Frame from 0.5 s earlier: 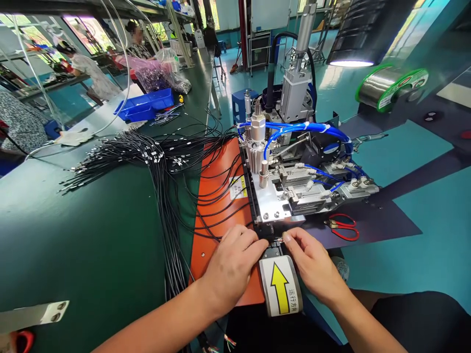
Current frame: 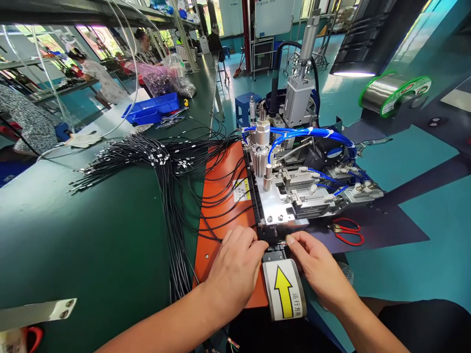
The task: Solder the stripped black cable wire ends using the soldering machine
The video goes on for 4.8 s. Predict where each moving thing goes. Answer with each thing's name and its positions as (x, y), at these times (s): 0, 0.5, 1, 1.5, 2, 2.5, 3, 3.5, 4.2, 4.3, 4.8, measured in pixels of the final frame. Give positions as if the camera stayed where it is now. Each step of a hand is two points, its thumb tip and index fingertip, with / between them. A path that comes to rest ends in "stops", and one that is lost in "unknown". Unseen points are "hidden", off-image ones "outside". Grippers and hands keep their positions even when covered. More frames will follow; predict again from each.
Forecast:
black cable with stripped end: (214, 234) (224, 236) stops
black cable with stripped end: hidden hidden (210, 241) (227, 231) stops
left hand: (262, 252)/(266, 252) (238, 276)/(239, 283) (265, 277)/(271, 284) (284, 259)/(291, 256) (281, 253)/(284, 257) stops

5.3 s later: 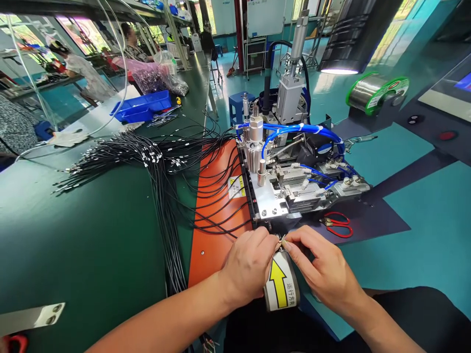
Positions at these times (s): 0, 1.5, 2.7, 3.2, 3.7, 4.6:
left hand: (280, 249)/(277, 252) (261, 246)/(273, 241) (257, 244)/(272, 239) (259, 244)/(271, 239) (263, 247)/(270, 244) (264, 249)/(269, 244)
right hand: (289, 244)/(286, 250) (284, 232)/(282, 239) stops

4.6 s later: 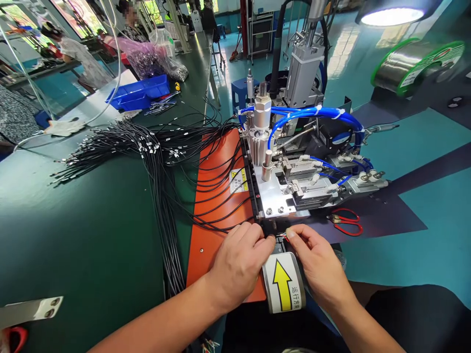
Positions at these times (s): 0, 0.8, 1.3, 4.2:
left hand: (267, 250)/(273, 244) (267, 248)/(274, 243) (267, 248)/(274, 243) (178, 242)/(191, 241)
right hand: (288, 231)/(284, 238) (288, 231)/(286, 241) (291, 240)/(290, 248) (280, 311)/(267, 279)

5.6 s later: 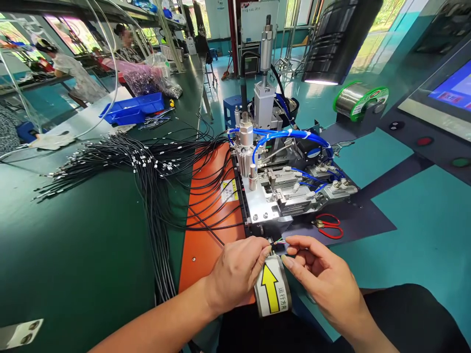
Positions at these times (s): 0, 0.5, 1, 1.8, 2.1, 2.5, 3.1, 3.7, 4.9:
left hand: (267, 254)/(270, 255) (269, 254)/(268, 257) (273, 261)/(272, 259) (275, 270)/(269, 269) (273, 269)/(272, 270) (271, 261)/(274, 263) (271, 261)/(272, 264) (271, 263)/(273, 265) (269, 256)/(267, 262)
right hand: (286, 256)/(286, 241) (284, 248)/(280, 238) (285, 250)/(280, 258) (278, 256)/(288, 270) (281, 254)/(288, 269) (296, 246)/(285, 249) (283, 260)/(279, 251) (286, 258)/(282, 260) (287, 255)/(280, 258)

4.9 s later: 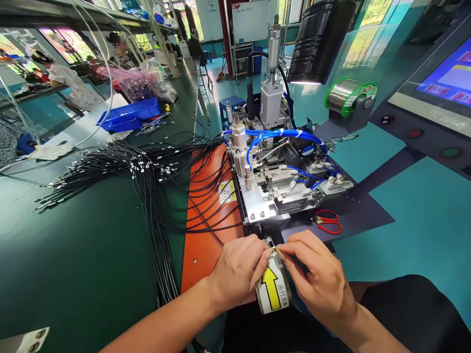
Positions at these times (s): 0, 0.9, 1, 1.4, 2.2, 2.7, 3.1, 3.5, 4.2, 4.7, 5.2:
black cable with stripped end: (212, 232) (212, 233) (212, 233) (203, 236) stops
left hand: (268, 255)/(267, 261) (270, 256)/(267, 262) (270, 255)/(267, 261) (250, 257)/(264, 250) (248, 253)/(260, 246) stops
right hand: (286, 253)/(278, 256) (282, 242)/(282, 254) (282, 240)/(283, 253) (277, 239)/(276, 247) (274, 234)/(274, 243) (273, 233)/(274, 244) (274, 234)/(274, 243) (274, 233)/(274, 242) (274, 234)/(273, 243) (273, 234)/(273, 244) (273, 242)/(274, 253)

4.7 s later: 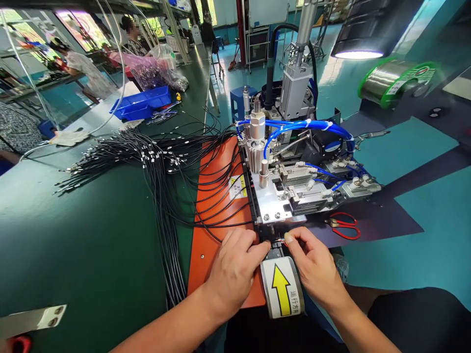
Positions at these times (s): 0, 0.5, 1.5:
right hand: (286, 236)/(285, 246) (286, 245)/(286, 256) (290, 244)/(280, 237)

